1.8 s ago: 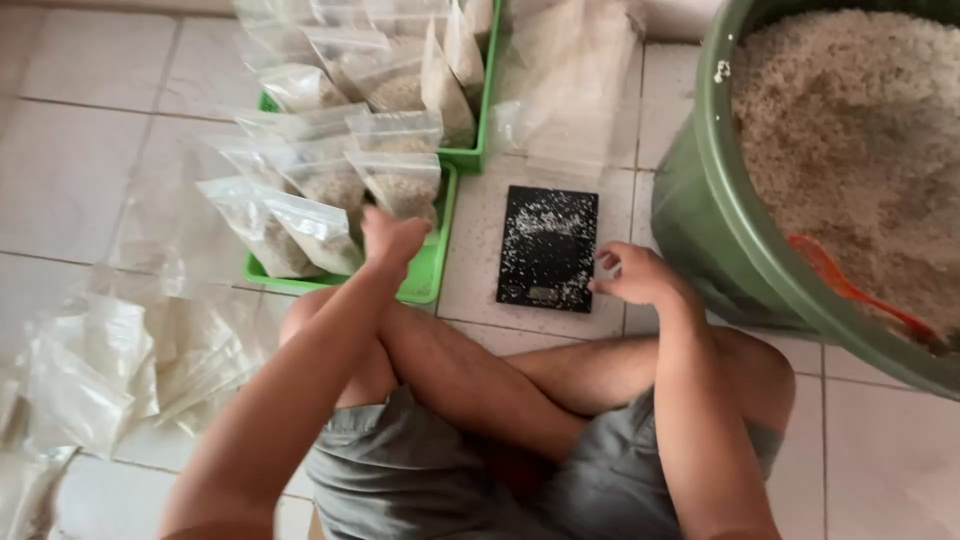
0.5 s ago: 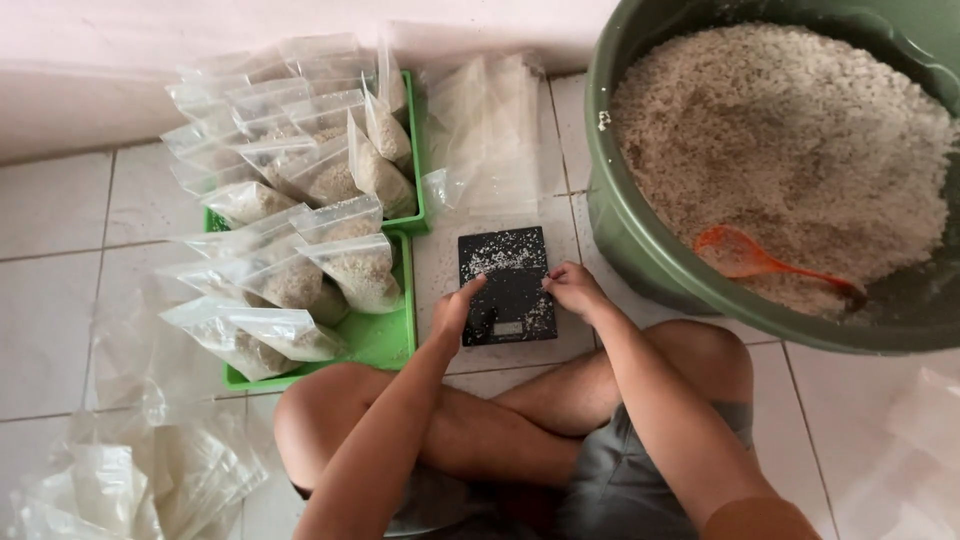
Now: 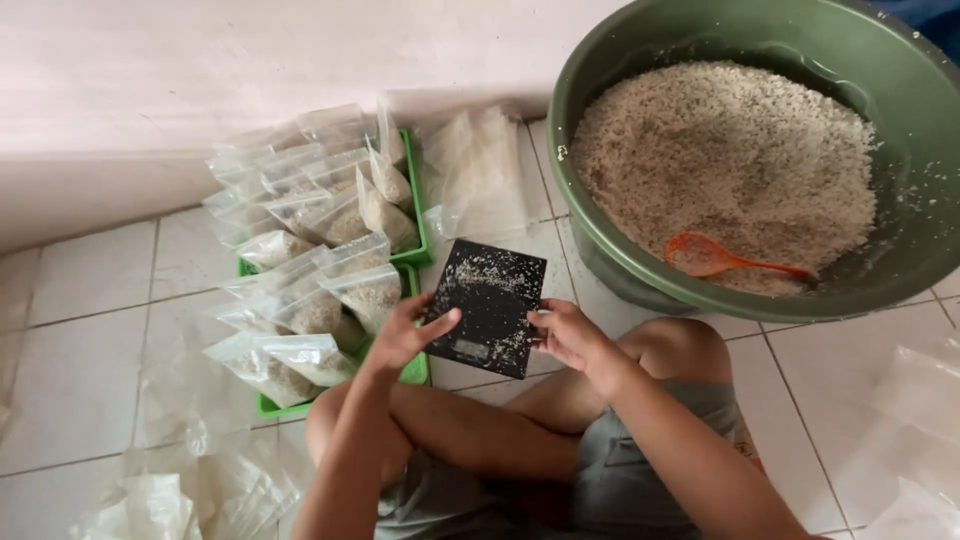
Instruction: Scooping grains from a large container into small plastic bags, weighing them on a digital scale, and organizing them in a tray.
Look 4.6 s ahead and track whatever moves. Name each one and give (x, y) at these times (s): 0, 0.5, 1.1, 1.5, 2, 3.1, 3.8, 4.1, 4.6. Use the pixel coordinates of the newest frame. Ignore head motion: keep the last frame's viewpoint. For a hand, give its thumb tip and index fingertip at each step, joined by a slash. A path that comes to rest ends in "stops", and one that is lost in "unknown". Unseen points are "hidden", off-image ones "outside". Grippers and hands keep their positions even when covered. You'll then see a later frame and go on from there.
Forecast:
black digital kitchen scale: (486, 307) (505, 292) (680, 180) (661, 160) (689, 141) (687, 142) (692, 147) (685, 154) (668, 153)
left hand: (466, 317)/(440, 299) (528, 371)/(413, 239) (689, 289)/(617, 81) (670, 238)/(600, 80) (669, 211)/(624, 61) (687, 148)/(643, 49) (676, 138)/(640, 63) (668, 132)/(638, 73) (657, 105)/(635, 68)
right hand: (532, 314)/(531, 306) (568, 310)/(559, 310) (702, 238)/(710, 254) (750, 186)/(719, 184) (755, 137)/(714, 108) (737, 231)/(738, 144) (721, 246)/(722, 163) (722, 226)/(727, 159) (699, 220)/(675, 205)

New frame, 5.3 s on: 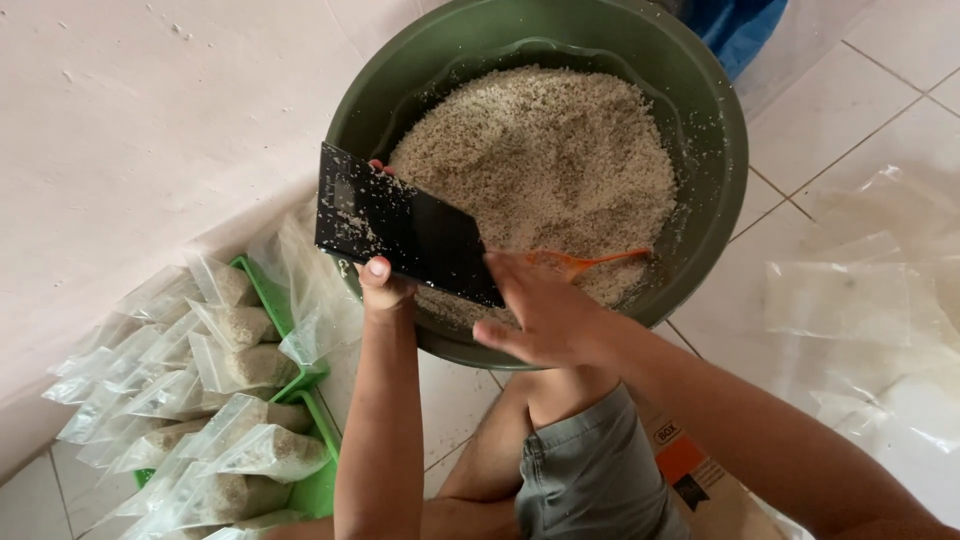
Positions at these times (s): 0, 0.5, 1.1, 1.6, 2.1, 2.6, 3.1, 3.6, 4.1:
black digital kitchen scale: (402, 228) (403, 239) (423, 258) (417, 256) (431, 244) (442, 201) (437, 237) (437, 248) (427, 242)
left hand: (332, 197)/(360, 153) (330, 209)/(372, 168) (330, 211)/(386, 176) (325, 215)/(390, 184) (320, 198)/(388, 166) (409, 253)/(409, 241) (383, 258)/(389, 260) (365, 252)/(378, 262) (361, 257)/(377, 258)
right hand: (470, 329)/(483, 253) (458, 337)/(446, 228) (443, 262)/(467, 177) (444, 265)/(471, 204) (496, 232)/(486, 222) (486, 237)/(490, 220) (466, 299)/(476, 296) (505, 246)/(515, 146) (473, 261)/(496, 179)

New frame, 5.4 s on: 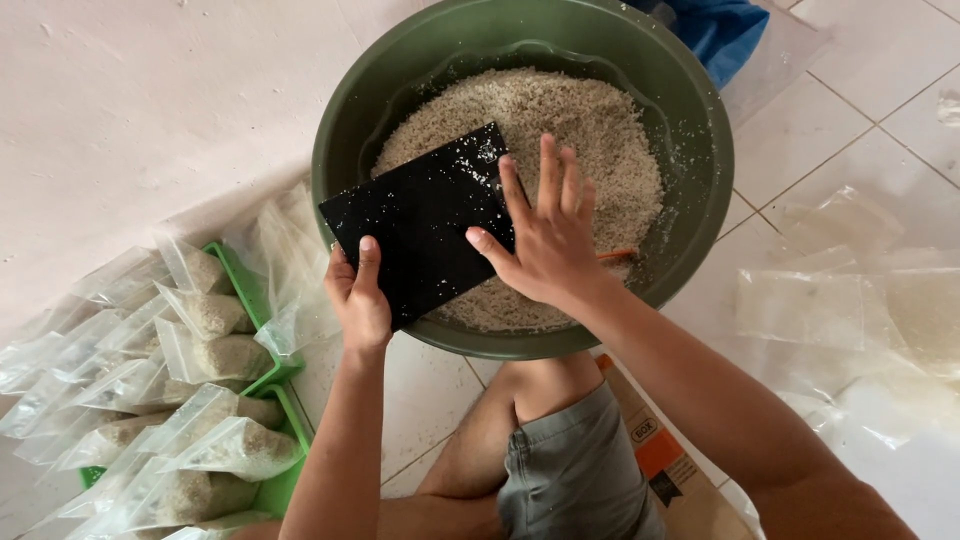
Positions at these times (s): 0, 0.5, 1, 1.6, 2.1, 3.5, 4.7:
black digital kitchen scale: (425, 224) (430, 225) (429, 225) (429, 225) (428, 223) (437, 264) (446, 264)
left hand: (364, 235)/(377, 244) (363, 234)/(376, 245) (364, 234)/(375, 244) (365, 238)/(377, 240) (363, 229)/(377, 237) (347, 252)/(358, 270) (361, 257)/(378, 257)
right hand: (471, 232)/(503, 161) (488, 223)/(530, 153) (499, 230)/(531, 155) (495, 239)/(524, 160) (497, 268)/(502, 188) (552, 270)/(550, 217) (545, 204)/(577, 178)

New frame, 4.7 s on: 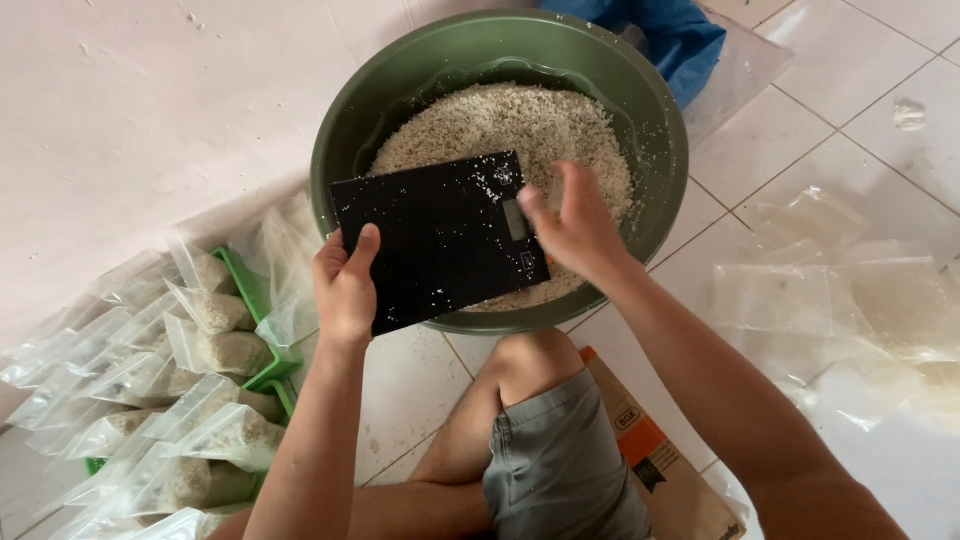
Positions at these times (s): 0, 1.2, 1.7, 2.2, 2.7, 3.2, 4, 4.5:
black digital kitchen scale: (439, 240) (439, 240) (428, 232) (427, 239) (437, 253) (441, 256) (421, 244) (358, 177)
left hand: (363, 230)/(378, 233) (364, 235)/(381, 242) (354, 237)/(372, 233) (349, 234)/(366, 250) (361, 240)/(374, 260) (362, 243)/(378, 254) (351, 225)/(360, 243) (312, 120)/(317, 112)
right hand: (526, 182)/(557, 164) (471, 245)/(485, 149) (487, 261)/(491, 183) (542, 210)/(580, 148) (551, 197)/(573, 119) (531, 252)/(523, 167) (564, 187)/(571, 162) (569, 246)/(549, 192)

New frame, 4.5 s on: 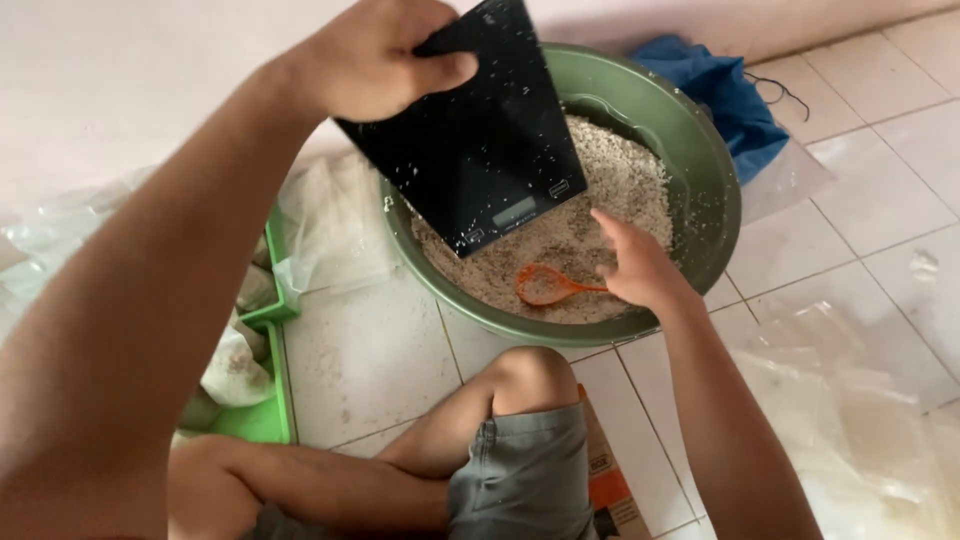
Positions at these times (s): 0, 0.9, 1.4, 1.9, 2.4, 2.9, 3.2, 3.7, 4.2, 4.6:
black digital kitchen scale: (473, 135) (426, 160) (367, 299) (412, 339) (409, 344) stops
left hand: (455, 72)/(457, 68) (396, 111)/(385, 60) (295, 313)/(318, 304) (354, 321)/(364, 338) (356, 333)/(364, 351) (377, 339)/(368, 357) (360, 343)/(349, 340) (345, 327)/(349, 335) (356, 335)/(330, 333) (355, 334)/(328, 332)
right hand: (601, 272)/(598, 218) (488, 183)/(486, 171) (406, 297)/(401, 285) (437, 337)/(433, 320) (431, 343)/(437, 317) (433, 347)/(437, 320) (440, 364)/(439, 326) (461, 303)/(458, 289) (436, 363)/(439, 334) (433, 349)/(441, 324)

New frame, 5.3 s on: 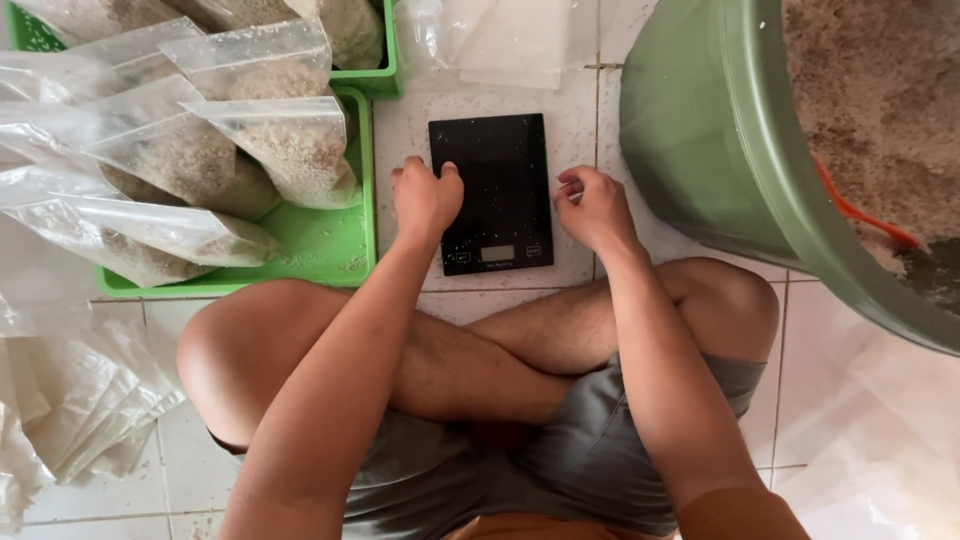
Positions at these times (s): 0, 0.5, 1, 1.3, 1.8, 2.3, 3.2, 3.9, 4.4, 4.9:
left hand: (451, 165)/(421, 165) (461, 168)/(439, 179) (465, 170)/(438, 176) (463, 172)/(435, 177) (464, 176)/(438, 178) (467, 175)/(437, 177) (471, 176)/(435, 173) stops
right hand: (561, 196)/(560, 184) (558, 205)/(554, 196) (551, 219)/(556, 198) (538, 246)/(557, 203) (529, 250)/(557, 200) (529, 249)/(557, 198) (547, 234)/(561, 204) (539, 251)/(559, 203) stops

